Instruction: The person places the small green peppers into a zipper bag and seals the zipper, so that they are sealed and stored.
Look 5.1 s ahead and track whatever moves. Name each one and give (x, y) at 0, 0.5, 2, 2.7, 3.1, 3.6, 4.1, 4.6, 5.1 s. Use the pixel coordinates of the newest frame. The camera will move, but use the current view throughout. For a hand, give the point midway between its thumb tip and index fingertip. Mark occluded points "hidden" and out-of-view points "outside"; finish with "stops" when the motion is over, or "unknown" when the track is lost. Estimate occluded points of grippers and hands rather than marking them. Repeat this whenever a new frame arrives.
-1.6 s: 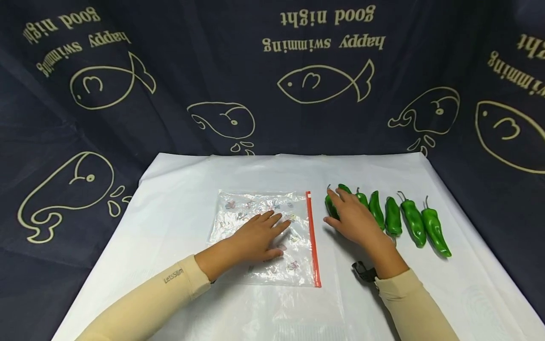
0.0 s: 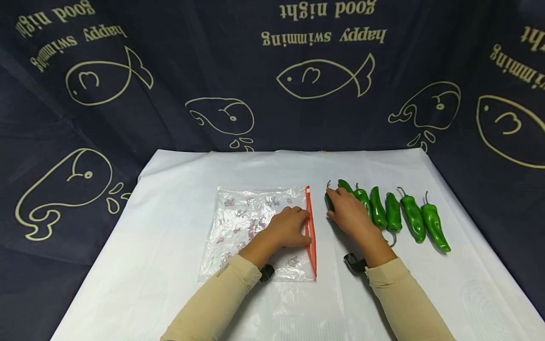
green pepper: (330, 204) (330, 204) (329, 204) (327, 206) (324, 207) (315, 202) (308, 202) (307, 207) (303, 215)
left hand: (310, 228) (306, 230) (301, 226) (301, 228) (300, 228) (302, 228) (303, 228) (301, 222) (297, 217)
right hand: (329, 202) (330, 203) (331, 203) (327, 201) (325, 198) (320, 194) (314, 194) (312, 198) (307, 206)

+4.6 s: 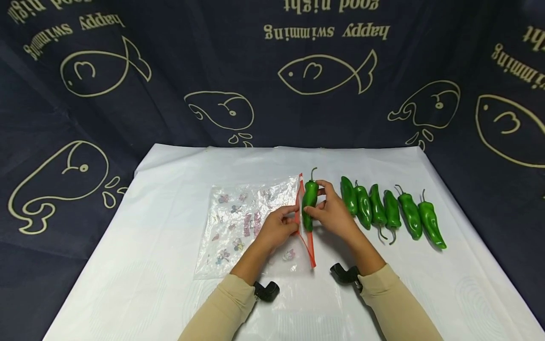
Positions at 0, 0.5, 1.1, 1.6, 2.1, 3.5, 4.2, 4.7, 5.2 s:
green pepper: (309, 204) (306, 211) (303, 218) (303, 221) (302, 222) (295, 225) (290, 230) (287, 233) (288, 237)
right hand: (312, 195) (307, 202) (301, 209) (301, 212) (304, 210) (303, 211) (301, 211) (300, 210) (319, 201)

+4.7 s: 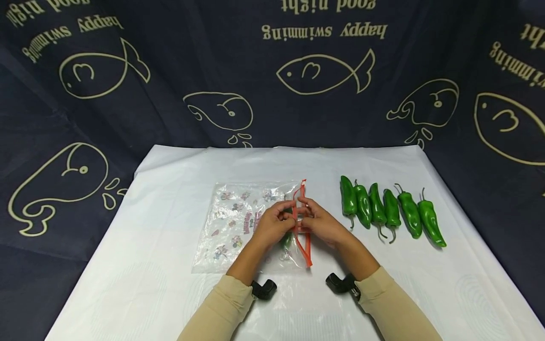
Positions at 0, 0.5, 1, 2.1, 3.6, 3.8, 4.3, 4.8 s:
green pepper: (348, 196) (348, 196) (348, 196) (347, 195) (342, 196) (342, 195) (340, 192) (334, 192)
right hand: (300, 210) (319, 201) (347, 188) (349, 190) (345, 191) (345, 191) (343, 187) (338, 187)

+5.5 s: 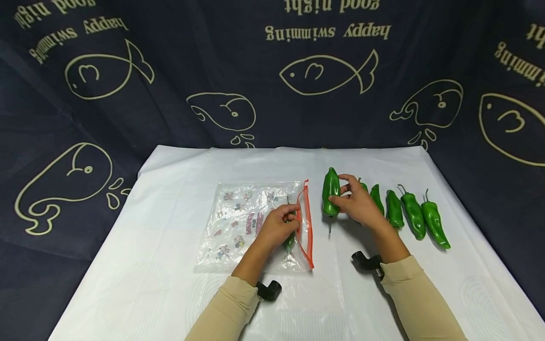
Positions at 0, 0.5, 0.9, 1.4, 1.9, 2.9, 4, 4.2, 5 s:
green pepper: (330, 193) (322, 198) (315, 203) (313, 208) (311, 212) (309, 216) (308, 215) stops
left hand: (300, 216) (300, 216) (300, 216) (300, 216) (301, 216) (304, 217) (300, 221) (299, 223) (299, 228)
right hand: (335, 187) (327, 192) (320, 197) (317, 202) (314, 207) (310, 211) stops

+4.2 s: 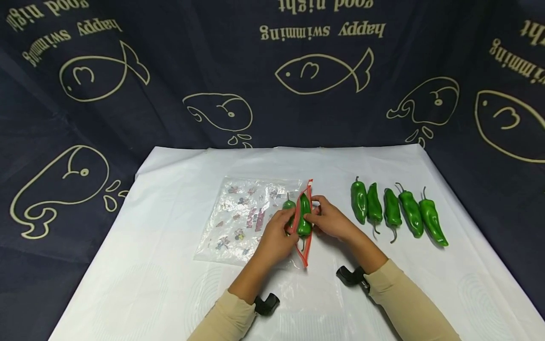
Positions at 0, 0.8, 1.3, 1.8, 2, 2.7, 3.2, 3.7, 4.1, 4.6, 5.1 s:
green pepper: (304, 215) (302, 214) (298, 214) (293, 213) stops
right hand: (308, 208) (307, 208) (304, 209) (300, 211) (301, 210) (330, 198) (356, 191) (362, 188) stops

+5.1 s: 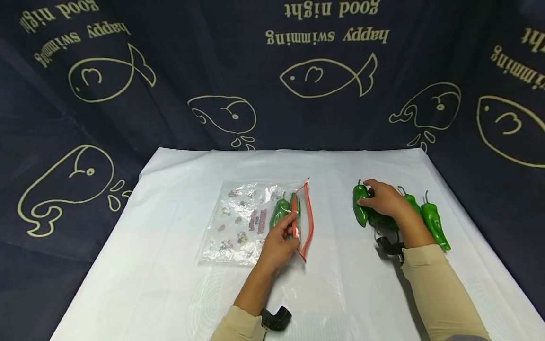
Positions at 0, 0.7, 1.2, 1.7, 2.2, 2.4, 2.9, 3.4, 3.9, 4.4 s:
green pepper: (360, 205) (359, 206) (357, 205) (355, 198) (338, 197) (333, 198) (314, 203) (307, 213) (305, 221) (304, 226)
right hand: (363, 193) (362, 193) (362, 190) (358, 183) (344, 182) (339, 183) (321, 191) (314, 200) (311, 209) (309, 213)

